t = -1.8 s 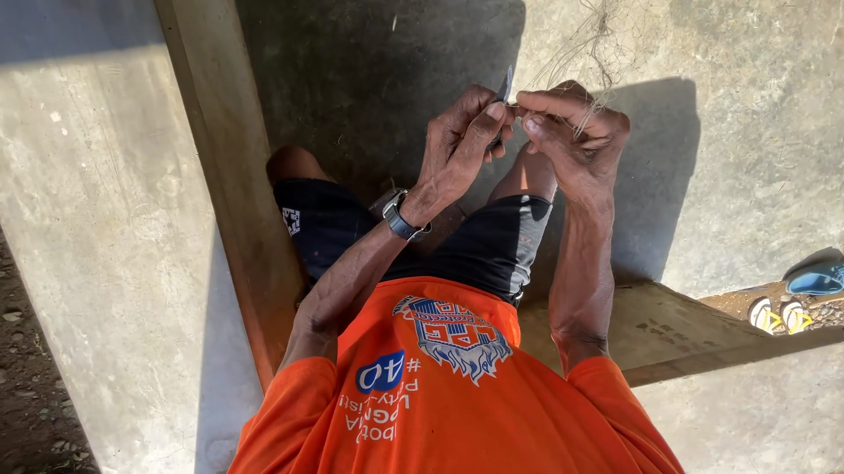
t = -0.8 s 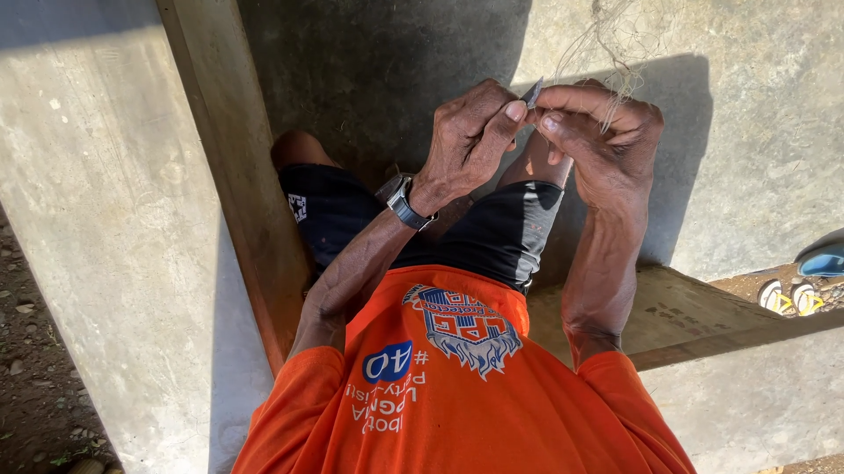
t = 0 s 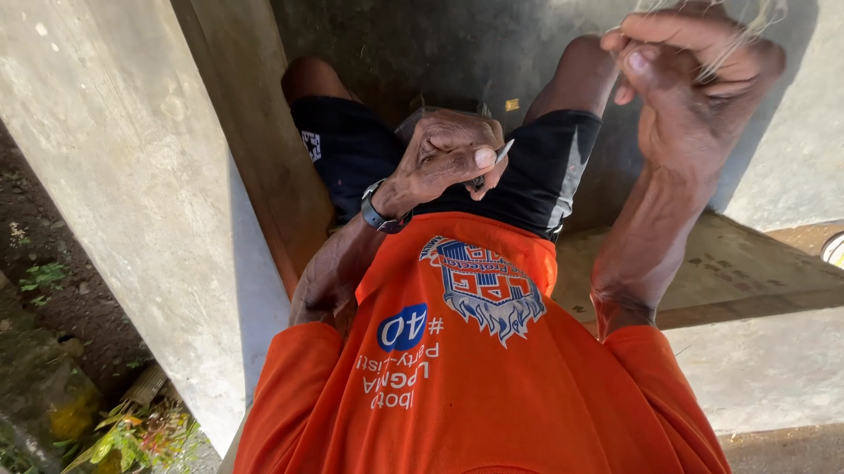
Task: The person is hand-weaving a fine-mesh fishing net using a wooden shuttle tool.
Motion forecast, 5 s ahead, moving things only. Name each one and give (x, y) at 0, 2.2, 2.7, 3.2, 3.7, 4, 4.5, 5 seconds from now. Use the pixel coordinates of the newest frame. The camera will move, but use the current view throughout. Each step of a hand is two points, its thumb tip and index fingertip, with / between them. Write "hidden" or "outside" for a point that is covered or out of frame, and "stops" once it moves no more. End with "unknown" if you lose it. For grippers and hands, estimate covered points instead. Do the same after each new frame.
small knife with dark handle: (493, 159) (426, 172) (449, 120) (446, 134) (455, 141) stops
fine-mesh fishing net: (719, 26) hidden hidden hidden outside outside outside outside
left hand: (497, 153)/(488, 187) (425, 176)/(428, 175) (427, 96)/(429, 107) (440, 128)/(438, 149) outside outside outside outside

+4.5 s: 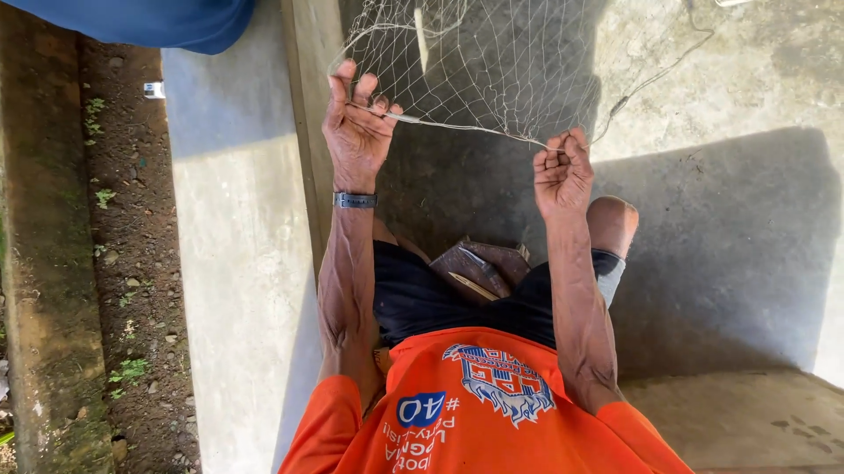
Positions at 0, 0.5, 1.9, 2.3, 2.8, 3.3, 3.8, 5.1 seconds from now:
fine-mesh fishing net: (481, 72) (479, 98) (589, 158) (513, 131) (508, 133) (496, 142) (490, 126) (521, 128)
left hand: (333, 81)/(351, 68) (325, 85)/(345, 67) (514, 115)/(534, 120) (459, 150)/(471, 140) (421, 136)/(427, 124) (408, 142)/(415, 123) (424, 142)/(435, 134) (459, 147)/(466, 147)
right hand: (567, 140)/(574, 131) (559, 161)/(564, 147) (613, 213)/(611, 204) (590, 175)/(564, 141) (579, 183)/(567, 175) (558, 190)/(556, 177) (576, 180)/(586, 170) (554, 172)/(550, 167)

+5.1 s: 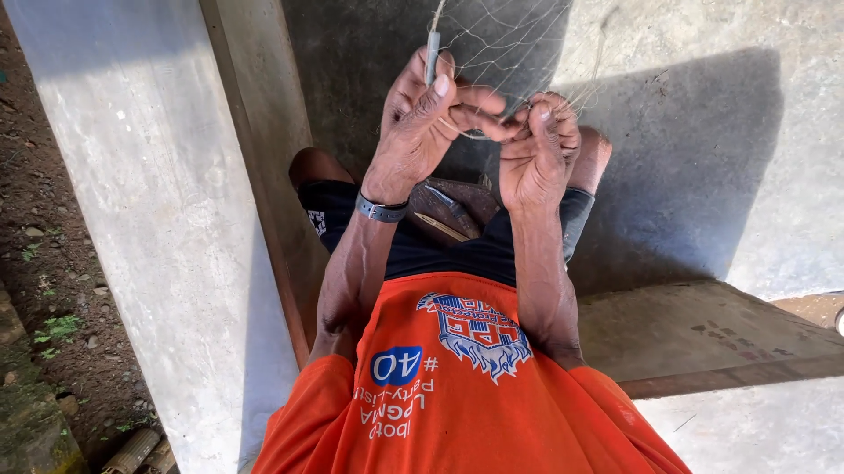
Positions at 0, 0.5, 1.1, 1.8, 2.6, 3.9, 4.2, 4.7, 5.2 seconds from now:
fine-mesh fishing net: (514, 53) (503, 62) (485, 75) (480, 83) (585, 106) (569, 115) (565, 117) (587, 117) (560, 124)
left hand: (439, 78)/(447, 78) (431, 89)/(444, 76) (422, 89)/(418, 81) (437, 102)/(431, 98) (504, 131)/(503, 137) (519, 172)/(524, 170) (517, 167)/(518, 170) (521, 153)/(526, 161) (513, 161)/(503, 175)
right hand: (546, 109)/(540, 103) (588, 92)/(584, 86) (541, 110)/(549, 103) (512, 134)/(526, 121) (545, 158)/(565, 162) (548, 153)/(570, 160) (558, 162)/(573, 164) (577, 165)/(595, 172) (562, 187)/(570, 180)

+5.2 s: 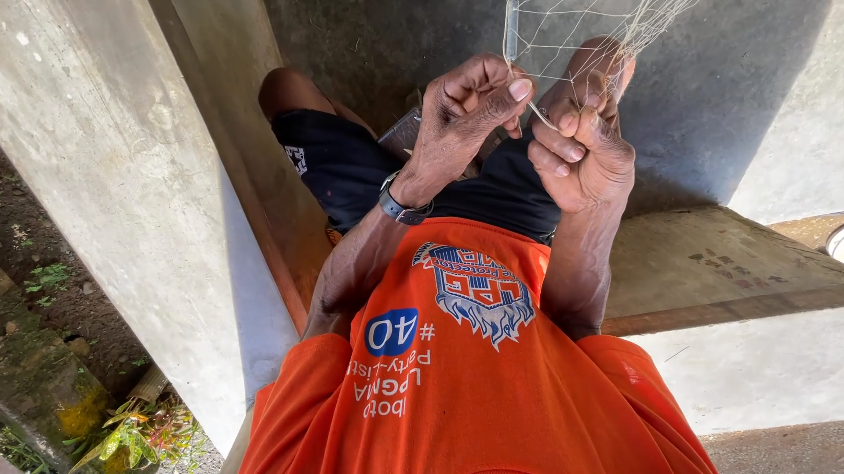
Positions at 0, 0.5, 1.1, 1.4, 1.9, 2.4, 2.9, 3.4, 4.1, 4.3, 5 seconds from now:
small knife with dark handle: (457, 161) (457, 161) (457, 161) (457, 161) (457, 161) (467, 119) (523, 117) (584, 107) (554, 179) (501, 145) (478, 108)
fine-mesh fishing net: (587, 34) (598, 39) (621, 46) (641, 55) (617, 101) (601, 55) (622, 26) (628, 46) (622, 75) (657, 77) (532, 34)
left hand: (524, 88)/(510, 108) (510, 94)/(509, 104) (516, 82)/(526, 77) (463, 117)/(454, 129) (453, 144)/(428, 145) (458, 134)/(462, 131) (534, 121)/(516, 112) (538, 115)/(537, 131) (537, 164)/(523, 211) (515, 127)/(533, 133) (494, 61)/(482, 58)
right hand: (581, 120)/(592, 110) (588, 121)/(598, 109) (594, 109)/(614, 100) (595, 113)/(614, 108) (609, 115)/(641, 101) (570, 103)/(592, 92) (559, 99)/(580, 93) (564, 119)/(574, 109) (565, 128)/(589, 128) (584, 148)/(612, 143) (624, 62)/(616, 30)

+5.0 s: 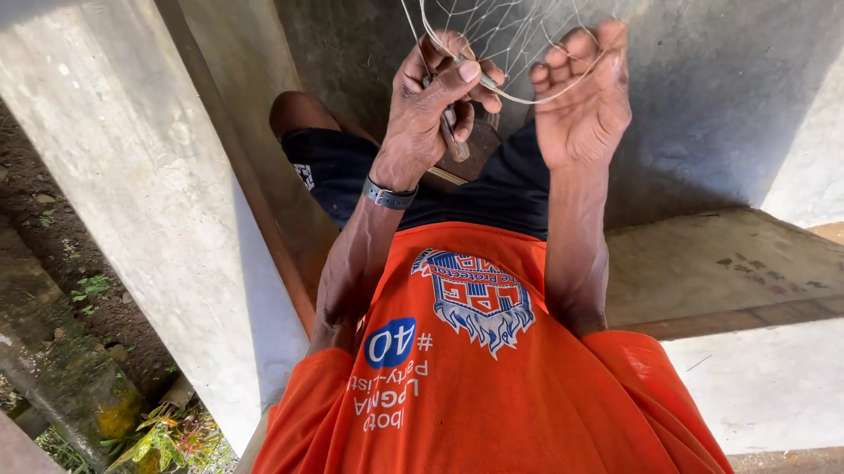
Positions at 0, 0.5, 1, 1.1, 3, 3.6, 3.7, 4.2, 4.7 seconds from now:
small knife with dark handle: (440, 105) (426, 84) (436, 82) (437, 81) (462, 168) stops
wooden netting shuttle: (447, 175) (447, 175) (447, 175) (447, 175) (422, 157) (506, 100) (528, 90) (413, 18) (465, 114)
fine-mesh fishing net: (514, 37) (519, 18) (553, 22) (546, 24) hidden (577, 22) (587, 18) outside (550, 10)
left hand: (474, 63)/(464, 62) (480, 69)/(467, 66) (497, 72)/(487, 75) (491, 68)/(479, 71) (429, 165)/(423, 170) (488, 99)/(503, 92) (505, 92)/(523, 83) outside (487, 106)/(492, 90)
right hand: (611, 59)/(603, 28) (565, 67)/(558, 59) (610, 84)/(604, 70) (595, 89)/(591, 75) (545, 86)/(565, 104) (539, 101)/(522, 74) (531, 115)/(525, 75) (547, 93)/(541, 84) (527, 99)/(515, 97)

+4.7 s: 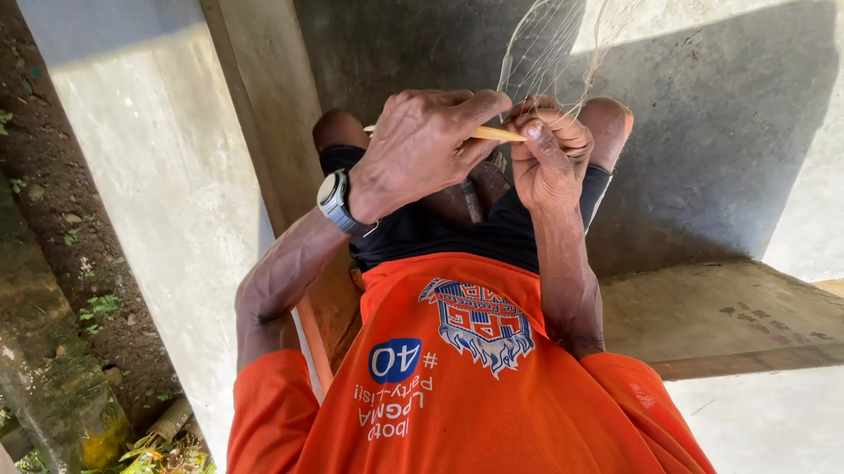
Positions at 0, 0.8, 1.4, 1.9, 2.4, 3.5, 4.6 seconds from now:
wooden netting shuttle: (477, 133) (454, 148) (451, 159) (459, 166) (484, 137) (572, 187) (492, 153)
fine-mesh fishing net: (551, 55) (562, 90) (554, 104) (556, 108) (575, 90) (606, 64) (589, 70)
left hand: (496, 129)/(501, 114) (515, 145)/(516, 148) (511, 147)/(513, 146) (515, 157)/(520, 155) (482, 138)/(503, 129) (566, 257)/(589, 244) (485, 145)/(488, 116)
right hand: (531, 128)/(521, 127) (522, 163)/(525, 153) (522, 170)/(527, 160) (529, 170)/(530, 161) (541, 157)/(535, 150) (571, 137)/(572, 120) (537, 146)/(537, 141)

